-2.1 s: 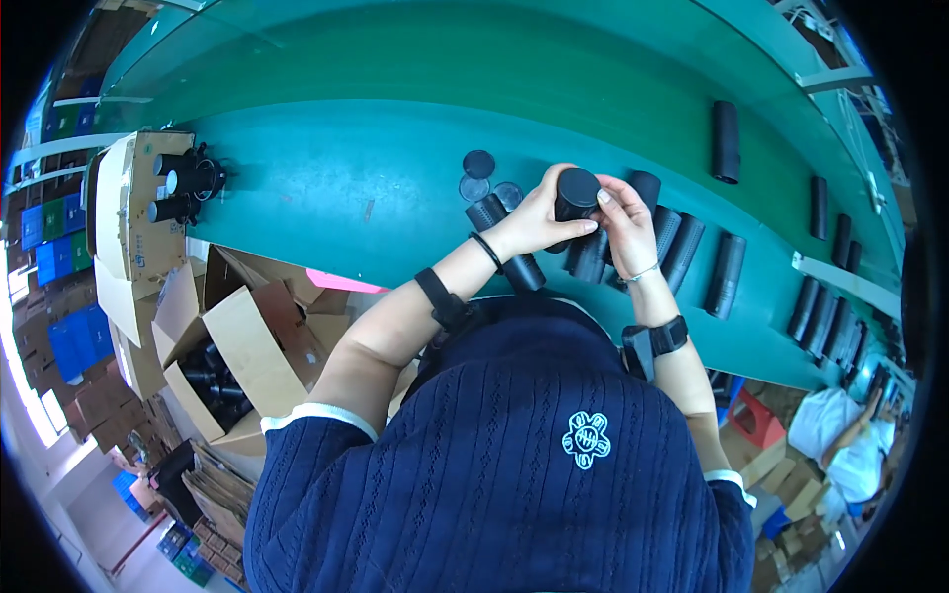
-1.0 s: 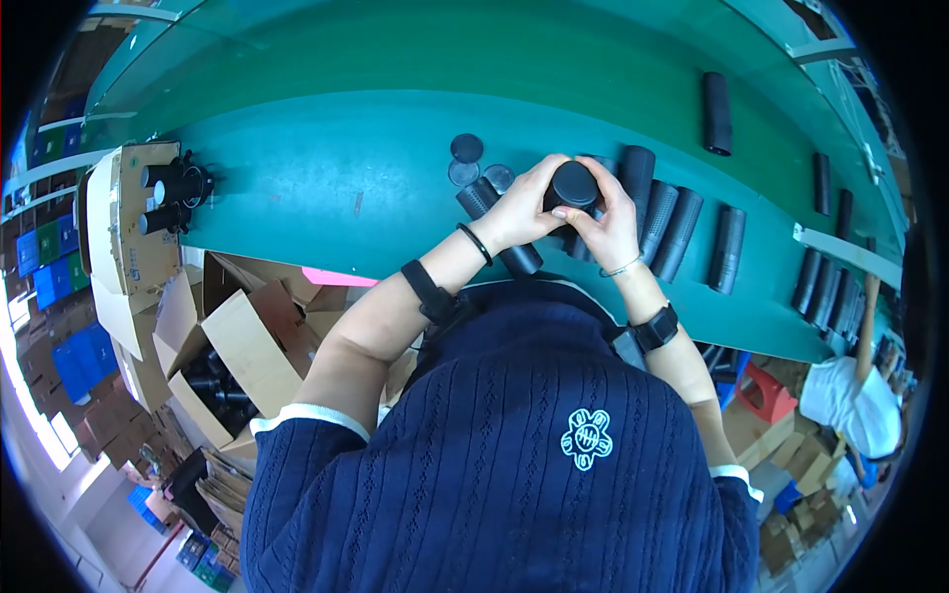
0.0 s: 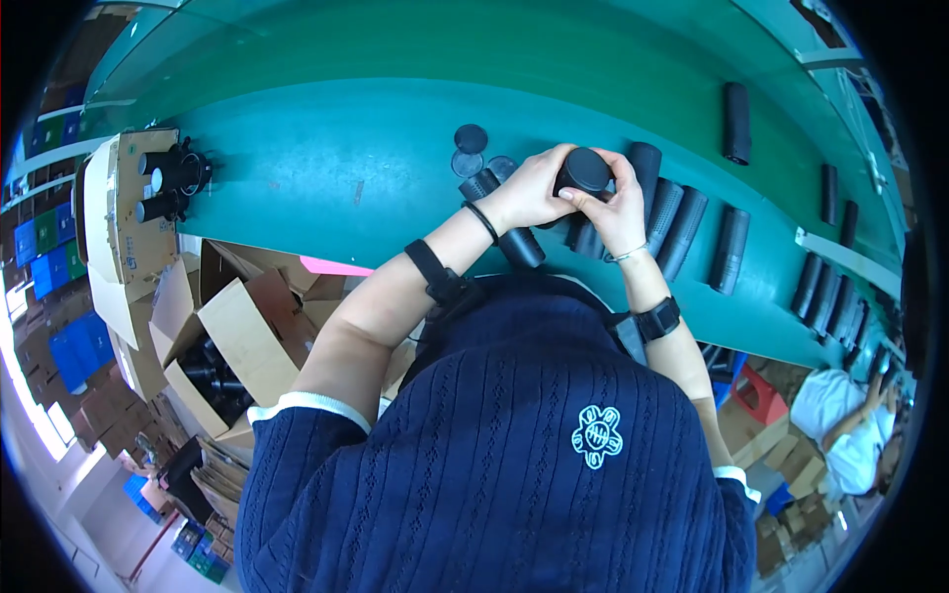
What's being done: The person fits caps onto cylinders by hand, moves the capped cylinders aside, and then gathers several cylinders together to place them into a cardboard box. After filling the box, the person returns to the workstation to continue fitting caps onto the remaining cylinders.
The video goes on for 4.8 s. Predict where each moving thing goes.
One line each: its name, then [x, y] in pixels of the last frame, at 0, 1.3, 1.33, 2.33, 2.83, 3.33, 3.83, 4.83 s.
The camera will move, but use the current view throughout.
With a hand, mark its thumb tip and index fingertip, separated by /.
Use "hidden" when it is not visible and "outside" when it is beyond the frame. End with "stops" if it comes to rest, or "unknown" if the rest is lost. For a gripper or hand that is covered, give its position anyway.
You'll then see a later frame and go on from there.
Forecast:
black cylinder tube: [564, 197] [420, 217] [408, 221] [363, 234] [392, 217] [393, 208] [375, 217] [371, 221]
black round cap: [587, 170] [545, 163] [547, 156] [441, 166] [485, 149] [473, 163] [450, 186] [446, 189]
left hand: [583, 208]/[582, 151] [483, 213]/[474, 170] [477, 212]/[463, 166] [422, 235]/[435, 168] [453, 230]/[452, 171] [447, 218]/[438, 161] [462, 210]/[448, 161] [455, 208]/[444, 167]
right hand: [564, 195]/[587, 153] [553, 162]/[535, 142] [554, 153]/[536, 134] [456, 197]/[433, 140] [496, 173]/[477, 119] [480, 175]/[465, 135] [463, 210]/[433, 167] [460, 215]/[431, 172]

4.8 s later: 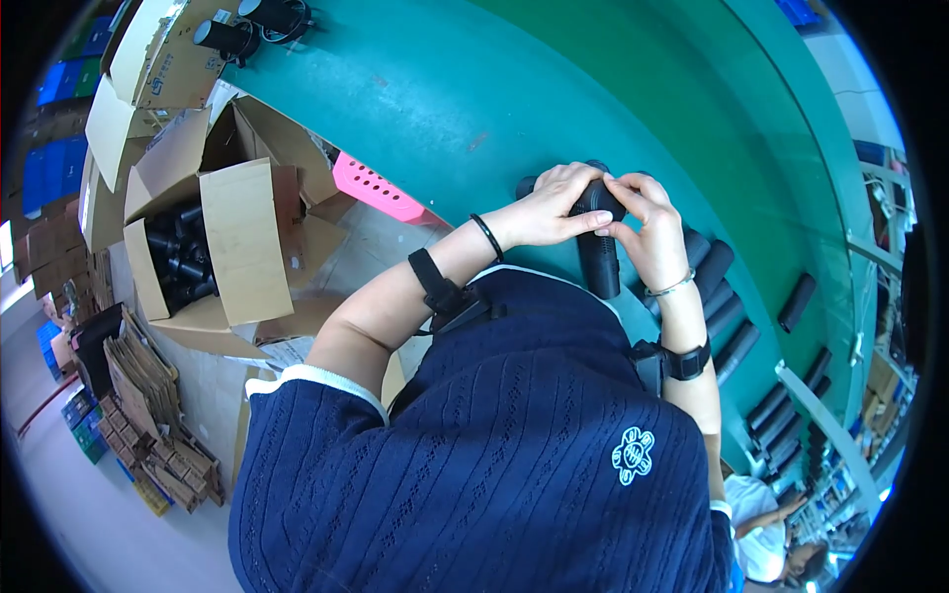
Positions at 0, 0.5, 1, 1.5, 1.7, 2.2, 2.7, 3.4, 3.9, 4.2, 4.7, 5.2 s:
black cylinder tube: [559, 194] [558, 193] [558, 188] [571, 203] [572, 211] [690, 256] [795, 252] [819, 304] stops
black round cap: [605, 200] [604, 199] [587, 205] [572, 219] [566, 234] [596, 210] [803, 225] hidden hidden hidden hidden hidden
black cylinder tube: [598, 252] [598, 252] [598, 252] [598, 252] [598, 252] [598, 252] [600, 245] [617, 262] [607, 258] [612, 254] [610, 258] [621, 246]
black round cap: hidden hidden hidden hidden hidden hidden [617, 208] [637, 245] [636, 248] [648, 236] [644, 245] [657, 247]
left hand: [606, 223]/[604, 177] [606, 222]/[603, 178] [592, 221]/[591, 159] [579, 234]/[589, 165] [574, 255]/[592, 180] [636, 243]/[655, 148] [627, 242]/[608, 173] [618, 277]/[642, 223] [628, 283]/[643, 231] [650, 253]/[654, 226] [637, 285]/[646, 222] [647, 274]/[660, 230]
right hand: [605, 230]/[608, 180] [602, 230]/[605, 177] [597, 195]/[585, 174] [584, 213]/[569, 196] [585, 234]/[571, 213] [632, 250]/[644, 191] [787, 259]/[792, 267] [659, 247]/[649, 233] [652, 255]/[641, 232] [658, 249]/[652, 223] [640, 272]/[657, 227] [641, 255]/[657, 220]

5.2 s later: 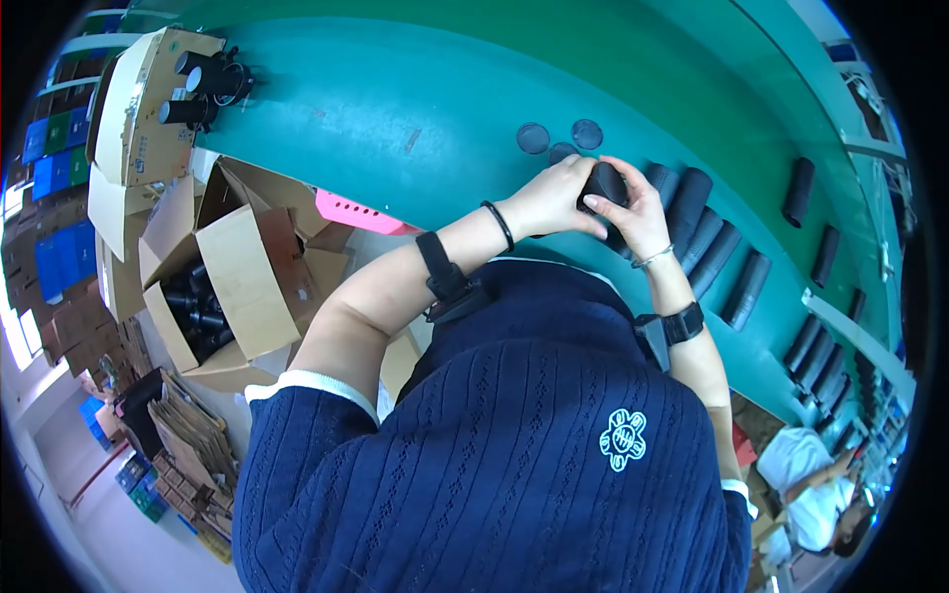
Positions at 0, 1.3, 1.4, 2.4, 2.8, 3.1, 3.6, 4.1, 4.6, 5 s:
black cylinder tube: [575, 200] [507, 208] [519, 203] [539, 208] [544, 188] [544, 195] [542, 191] [543, 193] [533, 197] [529, 193]
black round cap: [605, 188] [584, 197] [586, 189] [587, 169] [595, 180] [579, 189] [579, 185] [576, 193] [564, 196] [567, 190]
left hand: [602, 220]/[604, 170] [546, 226]/[546, 190] [546, 224]/[546, 187] [559, 213]/[581, 163] [560, 218]/[575, 160] [571, 222]/[582, 167] [582, 211]/[582, 169] [583, 214]/[576, 182] [569, 212]/[566, 166] [575, 216]/[572, 175]
right hand: [587, 201]/[600, 162] [589, 189]/[574, 174] [592, 184]/[578, 171] [601, 182]/[571, 149] [597, 214]/[593, 150] [584, 220]/[571, 165] [584, 219]/[572, 168] [575, 229]/[569, 177] [570, 199]/[559, 166] [577, 222]/[560, 165]

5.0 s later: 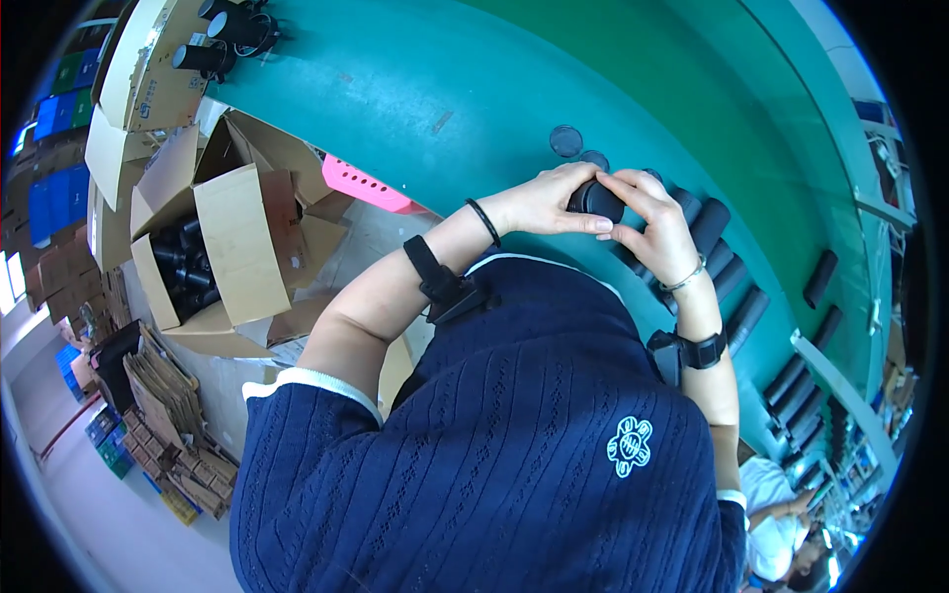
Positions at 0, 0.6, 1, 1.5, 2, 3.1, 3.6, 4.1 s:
black cylinder tube: [575, 202] [573, 203] [573, 204] [570, 205] [578, 196] [818, 245] [832, 283] [832, 283]
black round cap: [602, 202] [605, 201] [605, 201] [594, 208] [586, 197] [817, 217] hidden hidden
black cylinder tube: [658, 233] [658, 233] [658, 233] [658, 233] [658, 233] [654, 230] [638, 240] [608, 238]
black round cap: [688, 200] [688, 200] [688, 200] [688, 200] [688, 200] [694, 209] [678, 223] [639, 220]
left hand: [607, 230]/[606, 187] [608, 230]/[606, 187] [611, 229]/[605, 190] [602, 229]/[601, 184] [590, 224]/[595, 157] [672, 231]/[673, 176] [649, 254]/[663, 202] [635, 235]/[639, 207]
right hand: [607, 235]/[602, 176] [609, 233]/[602, 181] [611, 232]/[604, 180] [598, 221]/[594, 183] [585, 185]/[577, 178] [791, 247]/[811, 257] [688, 229]/[675, 211] [644, 234]/[639, 200]

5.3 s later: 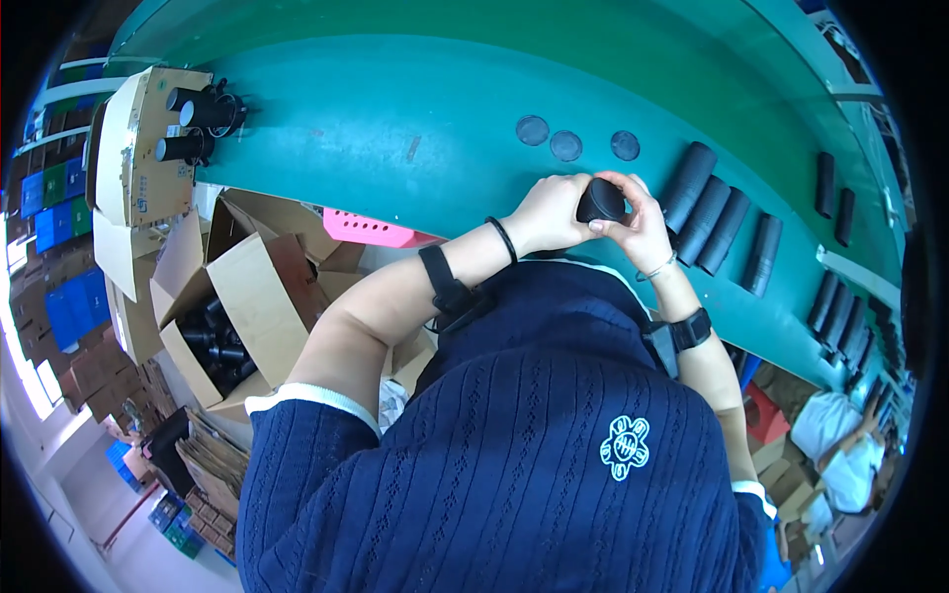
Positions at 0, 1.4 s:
black cylinder tube: [571, 212] [517, 177]
black round cap: [603, 200] [622, 170]
left hand: [605, 232]/[595, 193] [536, 201]/[531, 156]
right hand: [592, 224]/[595, 178] [622, 165]/[612, 155]

